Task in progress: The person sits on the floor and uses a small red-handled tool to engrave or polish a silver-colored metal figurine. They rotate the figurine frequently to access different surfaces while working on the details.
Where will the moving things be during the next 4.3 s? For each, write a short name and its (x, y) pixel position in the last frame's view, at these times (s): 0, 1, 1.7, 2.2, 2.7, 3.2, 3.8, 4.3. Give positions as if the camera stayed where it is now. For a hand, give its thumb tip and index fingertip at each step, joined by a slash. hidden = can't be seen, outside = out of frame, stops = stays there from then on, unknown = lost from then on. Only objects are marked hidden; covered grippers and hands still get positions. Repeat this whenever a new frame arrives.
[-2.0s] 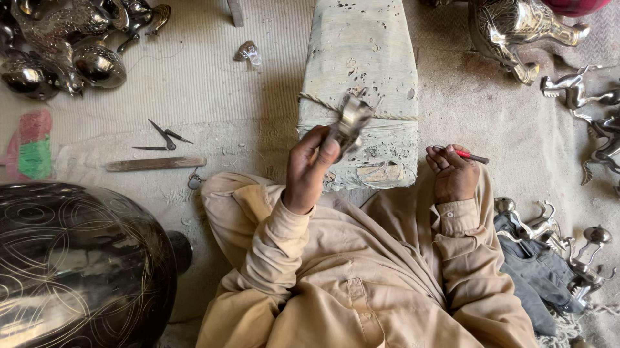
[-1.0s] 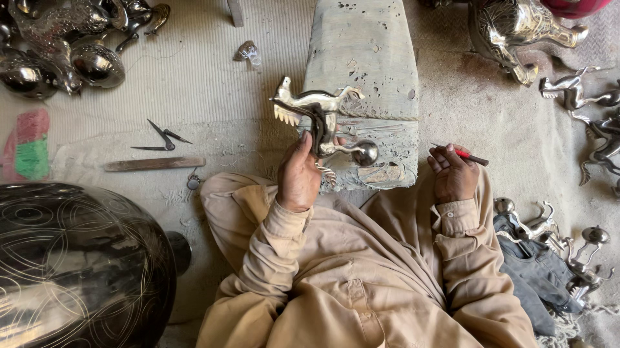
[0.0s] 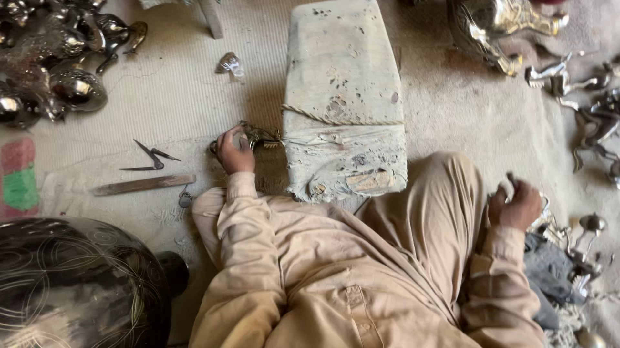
silver horse figurine with ball: (544, 228) (423, 186) (352, 174) (354, 179) stops
red-handled engraving tool: (512, 183) hidden (440, 204) (413, 168) (400, 175) (405, 170) (429, 164) (426, 164)
left hand: (243, 137)/(240, 129) (379, 189)/(387, 159) (341, 190)/(352, 163) (348, 197)/(363, 184) stops
right hand: (505, 180)/(508, 181) (439, 238)/(448, 236) (443, 197)/(421, 203) (392, 169)/(401, 160) (384, 167)/(387, 162) (390, 170)/(391, 163) (412, 164)/(416, 162) (406, 164)/(413, 157)

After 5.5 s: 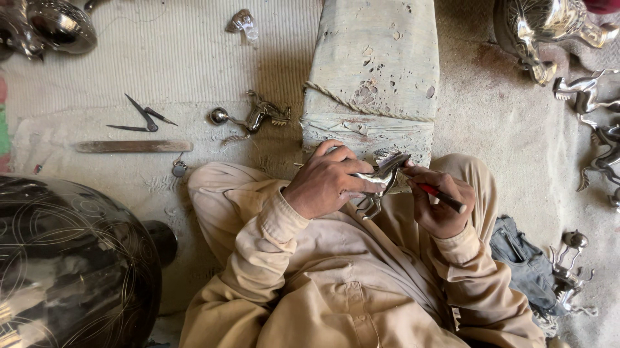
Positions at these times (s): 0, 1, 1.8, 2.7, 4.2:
red-handled engraving tool: (432, 191) (429, 185) (427, 176) (430, 163) (425, 184)
left hand: (357, 193)/(379, 192) (354, 190)/(377, 193) (365, 190)/(367, 162) stops
right hand: (412, 178)/(418, 177) (410, 178)/(416, 172) (405, 165)/(417, 171) (403, 165)/(413, 166) (400, 177)/(403, 175)

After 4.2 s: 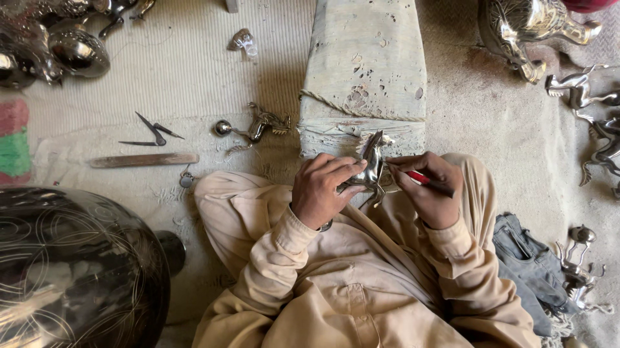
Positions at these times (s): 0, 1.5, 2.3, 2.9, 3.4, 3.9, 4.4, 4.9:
red-handled engraving tool: (419, 178) (416, 181) (410, 202) (432, 174) (409, 179) (410, 166) (408, 171) (406, 176)
left hand: (362, 190)/(364, 163) (360, 189)/(363, 163) (361, 189)/(362, 163) (362, 163)/(358, 138) (347, 151)/(335, 143) (346, 154)/(334, 147) stops
right hand: (396, 172)/(398, 171) (394, 178)/(400, 181) (390, 196)/(397, 197) (406, 165)/(415, 167) (387, 168)/(396, 171) (387, 156)/(396, 161) (384, 166)/(394, 168) (382, 172)/(394, 175)

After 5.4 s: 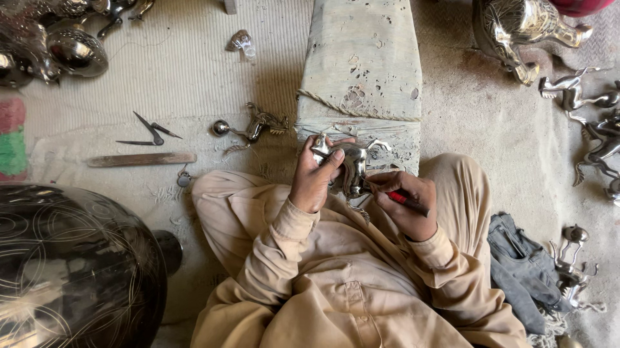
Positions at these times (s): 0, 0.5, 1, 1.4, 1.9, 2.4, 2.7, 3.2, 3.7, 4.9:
red-handled engraving tool: (398, 197) (397, 192) (393, 192) (401, 195) (397, 174) (398, 175) (398, 176) (399, 185) (394, 200) (416, 193)
right hand: (377, 189)/(384, 192) (377, 195)/(387, 195) (386, 202)/(390, 196) (392, 203)/(389, 199) (376, 163)/(386, 167) (377, 170)/(386, 173) (378, 174)/(387, 175) (378, 178)/(385, 180) (374, 195)/(381, 196) (394, 190)/(399, 191)

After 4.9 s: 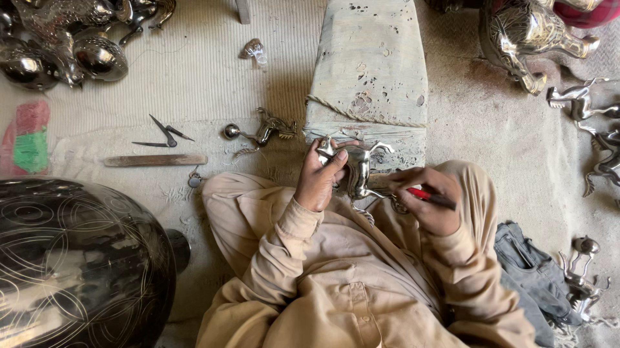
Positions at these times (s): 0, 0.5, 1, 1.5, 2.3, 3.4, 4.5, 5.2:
silver horse figurine with ball: (357, 167) (358, 175) (373, 186) (373, 185) (376, 185) (373, 185) (368, 173) (366, 170)
red-handled engraving tool: (420, 193) (438, 191) (415, 121) (435, 180) (427, 177) (433, 200) (427, 199) (426, 198)
left hand: (343, 152)/(333, 147) (337, 169)/(331, 159) (362, 209)/(354, 205) (369, 207)/(372, 193) (367, 206)/(377, 190) (361, 209)/(371, 185) (362, 193)/(360, 168) (360, 189)/(359, 164)
right hand: (399, 189)/(404, 191) (422, 172)/(427, 180) (396, 122)/(403, 119) (417, 182)/(420, 175) (408, 176)/(413, 173) (415, 194)/(419, 191) (404, 182)/(411, 184) (399, 183)/(408, 181)

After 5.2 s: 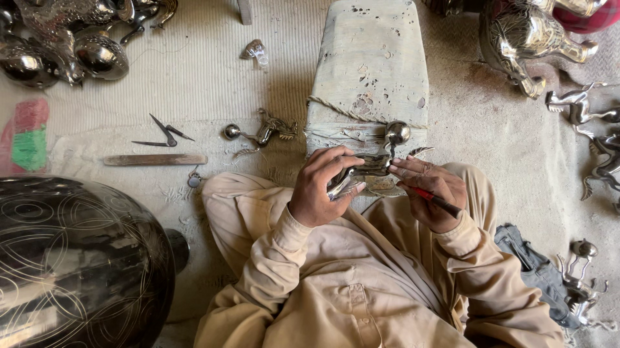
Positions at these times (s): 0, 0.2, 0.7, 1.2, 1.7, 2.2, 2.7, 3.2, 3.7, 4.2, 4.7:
silver horse figurine with ball: (366, 167) (367, 168) (371, 176) (371, 182) (370, 181) (369, 182) (369, 180) (369, 178) (367, 176) (368, 172) (363, 159)
red-handled engraving tool: (426, 194) (424, 197) (442, 190) (426, 177) (421, 166) (426, 173) (428, 183) (425, 193) (421, 200) (417, 206) (447, 143)
left hand: (360, 186)/(359, 162) (359, 186)/(359, 162) (362, 197)/(362, 173) (355, 210)/(367, 185) (355, 211)/(368, 187) (356, 209)/(367, 185) (355, 208)/(366, 182) (356, 203)/(363, 180) (361, 197)/(360, 174) (362, 192)/(359, 169) (351, 167)/(339, 143)
right hand: (399, 180)/(408, 178) (403, 181)/(406, 180) (420, 180)/(425, 177) (405, 178)/(411, 173) (401, 172)/(404, 170) (406, 179)/(411, 177) (409, 185)/(417, 180) (406, 189)/(412, 186) (402, 191)/(405, 188) (408, 193)/(403, 190) (426, 137)/(431, 135)

